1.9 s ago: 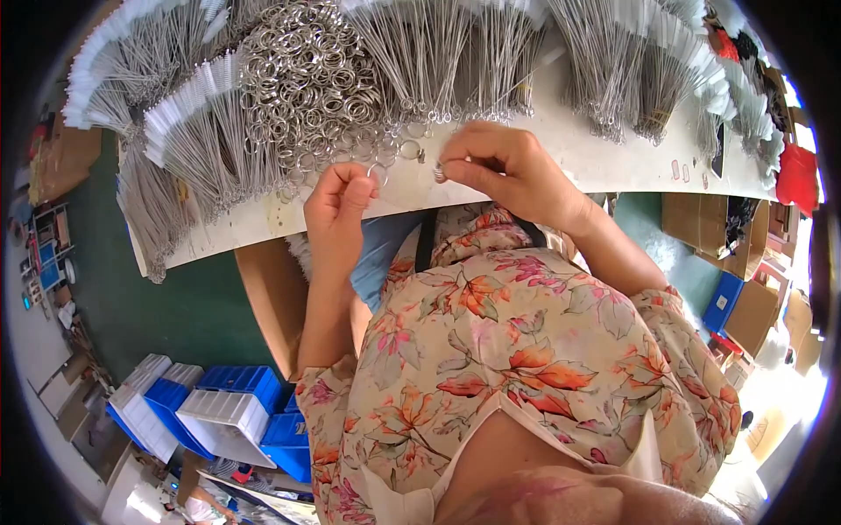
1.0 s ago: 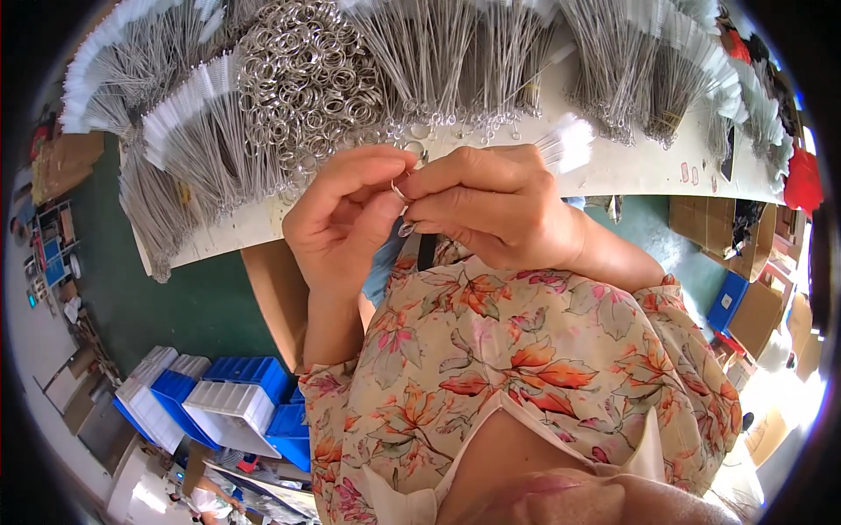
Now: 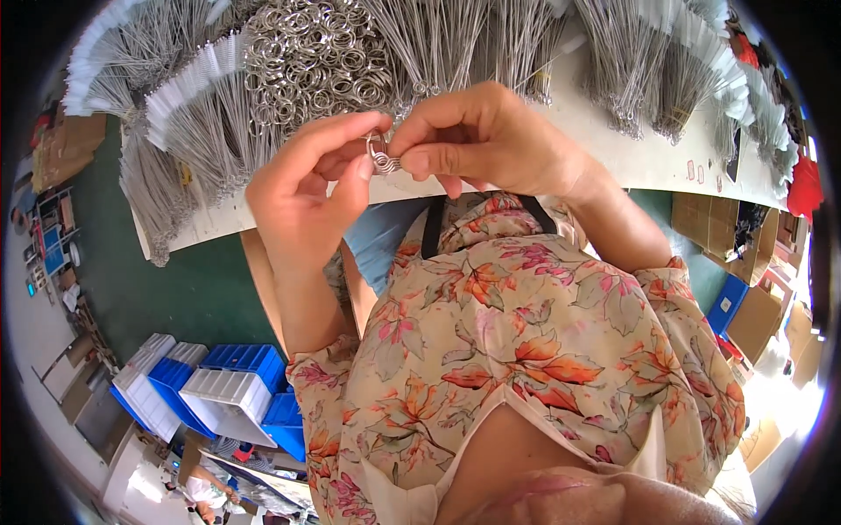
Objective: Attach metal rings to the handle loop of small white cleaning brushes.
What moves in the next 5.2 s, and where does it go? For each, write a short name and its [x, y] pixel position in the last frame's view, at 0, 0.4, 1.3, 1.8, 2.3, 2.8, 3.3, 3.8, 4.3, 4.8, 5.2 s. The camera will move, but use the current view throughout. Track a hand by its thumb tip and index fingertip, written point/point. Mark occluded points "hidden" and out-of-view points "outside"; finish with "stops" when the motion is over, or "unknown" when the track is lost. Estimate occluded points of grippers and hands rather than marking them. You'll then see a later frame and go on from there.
metal ring: [376, 148] [420, 188] [420, 188] [420, 188] [420, 188] [420, 188] [420, 188] [414, 180] [408, 171] [401, 163] [413, 171]
bunch of white wire brushes: [394, 163] [531, 142] [506, 154] [506, 154] [506, 154] [506, 154] [506, 154] [504, 148] [502, 142] [522, 133] [420, 166]
bunch of white wire brushes: hidden hidden hidden [98, 174] [109, 139] [262, 98] [383, 224] [432, 138] [541, 179] [562, 158] [446, 188]
left hand: [364, 150]/[362, 109] [226, 108]/[217, 118] [149, 171]/[149, 179] [121, 179]/[125, 185] [117, 162]/[126, 148] [258, 79]/[285, 61] [436, 68]/[418, 49] [517, 197]/outside [465, 177]/[448, 152] [397, 169]/[392, 158] [391, 166]/[409, 143]
right hand: [415, 174]/[408, 169] [447, 131]/[438, 122] [700, 41]/[686, 33] [675, 45]/[673, 45] [726, 78]/[728, 81] unknown

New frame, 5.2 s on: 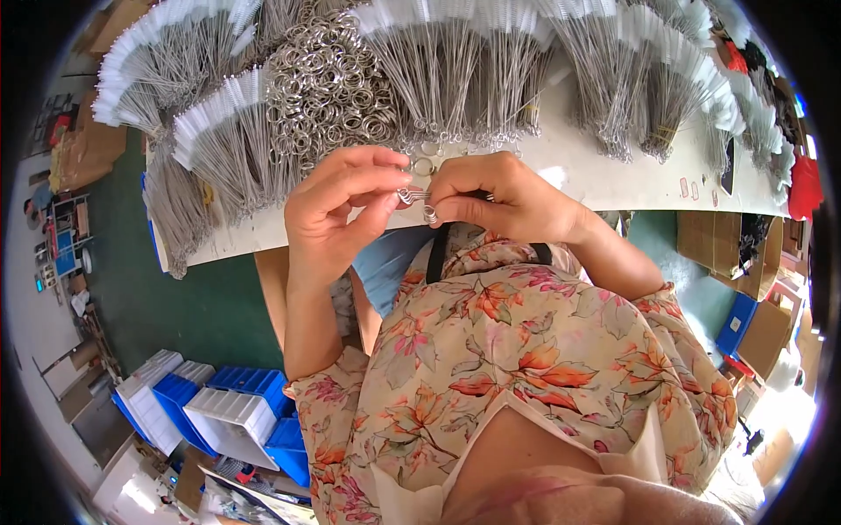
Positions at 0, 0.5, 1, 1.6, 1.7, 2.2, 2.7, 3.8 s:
metal ring: [405, 197] [424, 155] [418, 136] [429, 128] [429, 132] [417, 124] [405, 142] [277, 257]
bunch of white wire brushes: [418, 196] [421, 179] [408, 163] [426, 160] [428, 164] [421, 158] [429, 184] [339, 201]
bunch of white wire brushes: [436, 213] [428, 148] hidden hidden hidden hidden hidden hidden
left hand: [388, 194]/[402, 173] [406, 171]/[392, 123] [386, 148]/[398, 91] [391, 142]/[401, 82] [392, 142]/[399, 83] [382, 143]/[391, 89] [387, 150]/[392, 99] [258, 224]/[281, 208]
right hand: [442, 212]/[437, 211] [449, 148]/[428, 148] [442, 155]/[436, 152] [447, 134]/[441, 134] [447, 140]/[441, 140] [435, 124]/[421, 113] [436, 144]/[424, 133] [331, 234]/[322, 224]

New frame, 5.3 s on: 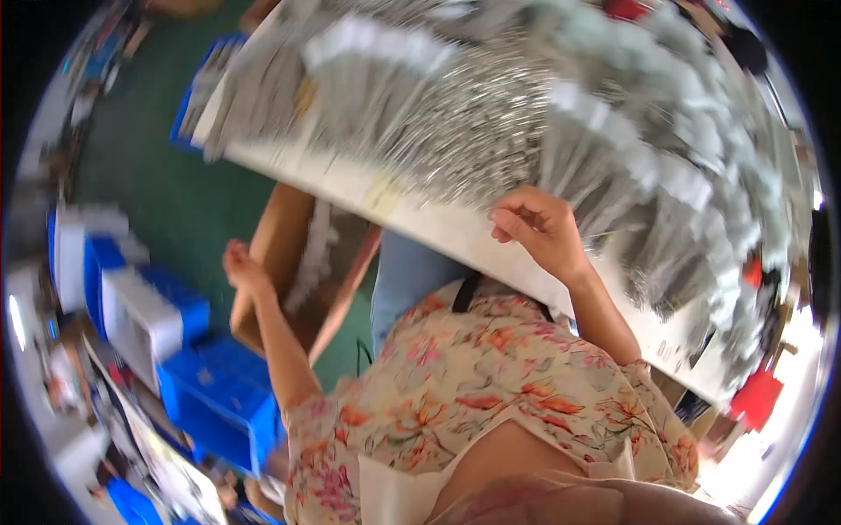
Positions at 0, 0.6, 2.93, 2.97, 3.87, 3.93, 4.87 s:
bunch of white wire brushes: hidden hidden [481, 115] [500, 118] [575, 248] [600, 209] [606, 306]
left hand: [238, 245]/[236, 239] outside [449, 91]/[461, 111] [470, 93]/[480, 113] [582, 233]/[602, 227] [570, 237]/[593, 230] [459, 153]/[469, 146]
right hand: [503, 214]/[501, 215] [673, 84]/[669, 81] [777, 214]/[768, 222] [784, 214]/[775, 216] [635, 185]/[615, 178] [636, 193]/[616, 192] [560, 281]/[564, 282]

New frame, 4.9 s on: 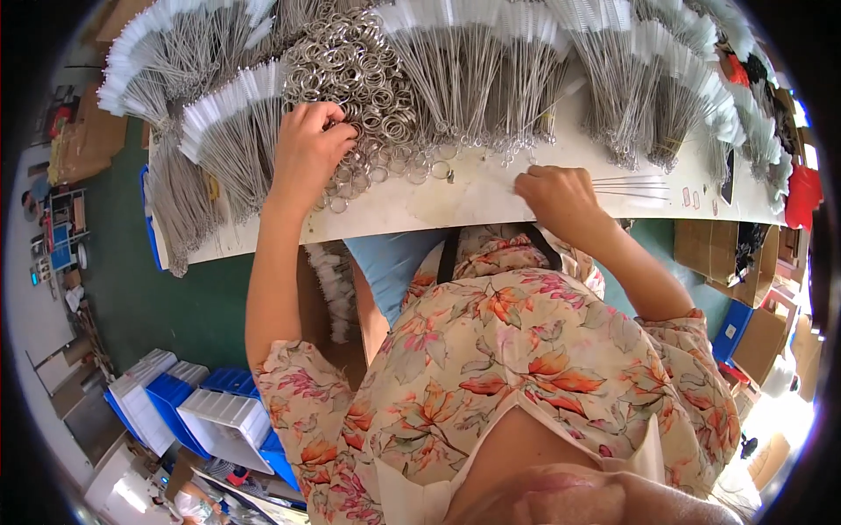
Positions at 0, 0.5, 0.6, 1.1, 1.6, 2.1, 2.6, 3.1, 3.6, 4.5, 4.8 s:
metal ring: hidden [420, 129] [425, 130] [396, 168] [401, 159] [425, 213] [417, 217] stops
bunch of white wire brushes: [598, 188] [427, 144] [427, 154] [516, 173] [405, 167] [521, 177] [515, 187] stops
bunch of white wire brushes: hidden hidden hidden hidden hidden hidden hidden hidden [146, 199] [109, 142] [239, 88]
left hand: [349, 143]/[350, 131] [402, 123]/[403, 111] [411, 130]/[412, 115] [394, 177]/[395, 135] [388, 170]/[383, 125] [264, 132]/[253, 138] [247, 126]/[241, 133] [173, 123]/[175, 123] [163, 212]/[160, 219] [123, 161]/[129, 146] [242, 107]/[264, 102]
right hand: [528, 191]/[534, 190] [440, 148]/[430, 146] [441, 164]/[432, 158] [448, 189]/[431, 181] [422, 167]/[411, 166] [446, 203]/[436, 195] [457, 28]/[469, 22] [666, 49]/[662, 47] [624, 55]/[632, 61] [749, 122]/[742, 115] [723, 106]/[724, 110]

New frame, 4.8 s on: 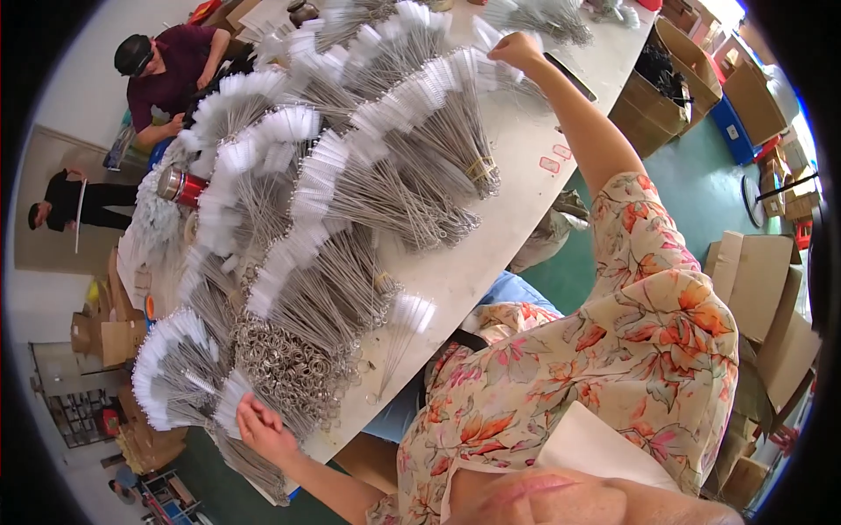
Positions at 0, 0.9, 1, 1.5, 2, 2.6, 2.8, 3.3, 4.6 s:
metal ring: [369, 399] hidden hidden hidden [367, 392] [343, 405] [341, 407] [310, 408] [299, 421]
bunch of white wire brushes: [403, 335] [403, 335] [403, 335] [403, 335] [403, 335] [355, 397] [352, 401] [328, 404] [323, 409]
bunch of white wire brushes: [230, 398] [364, 368] [360, 355] [345, 378] [529, 198] [399, 337] [368, 401] [309, 405] hidden
left hand: [239, 406]/[247, 395] [345, 343]/[337, 339] [349, 339]/[335, 336] [358, 393]/[325, 368] [376, 393]/[359, 392] [343, 408]/[336, 400] [342, 411]/[332, 400] [321, 412]/[292, 406] [285, 421]/[289, 411]
right hand: [490, 51]/[498, 48] [311, 300]/[308, 323] [313, 287]/[306, 308] [345, 382]/[351, 381] [479, 252]/[479, 249] [372, 395]/[368, 392] [368, 399]/[371, 398] [306, 402]/[313, 405] [313, 411]/[313, 411]

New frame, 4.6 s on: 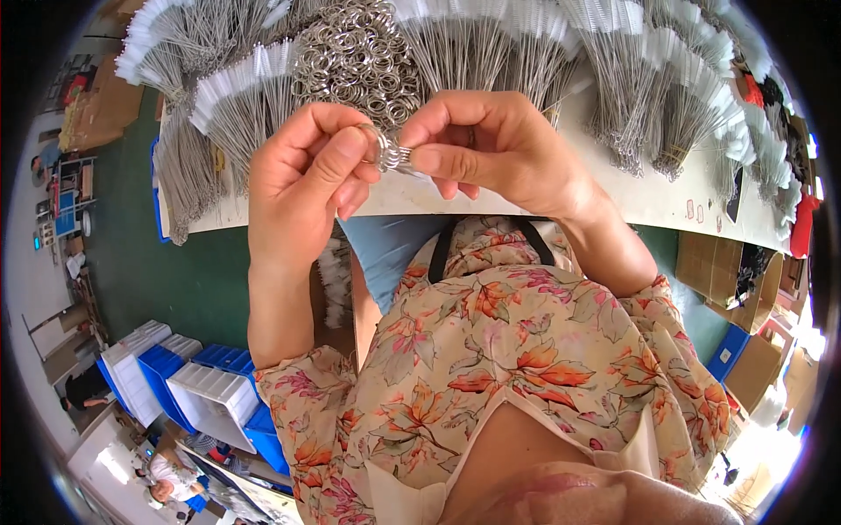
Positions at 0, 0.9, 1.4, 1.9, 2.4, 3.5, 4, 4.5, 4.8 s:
metal ring: [381, 148] [258, 247] hidden hidden hidden hidden hidden hidden hidden
bunch of white wire brushes: [410, 164] [259, 290] [325, 336] hidden hidden hidden hidden hidden hidden
left hand: [352, 131]/[369, 123] [241, 246]/[252, 237] [357, 320]/[358, 319] [170, 185]/[170, 176] [254, 34]/[247, 32] outside outside outside/[248, 4] outside
right hand: [420, 154]/[406, 153] [425, 187]/[419, 176] [439, 213]/[436, 207] [452, 135]/[447, 124] outside outside outside outside [687, 4]/[692, 7]

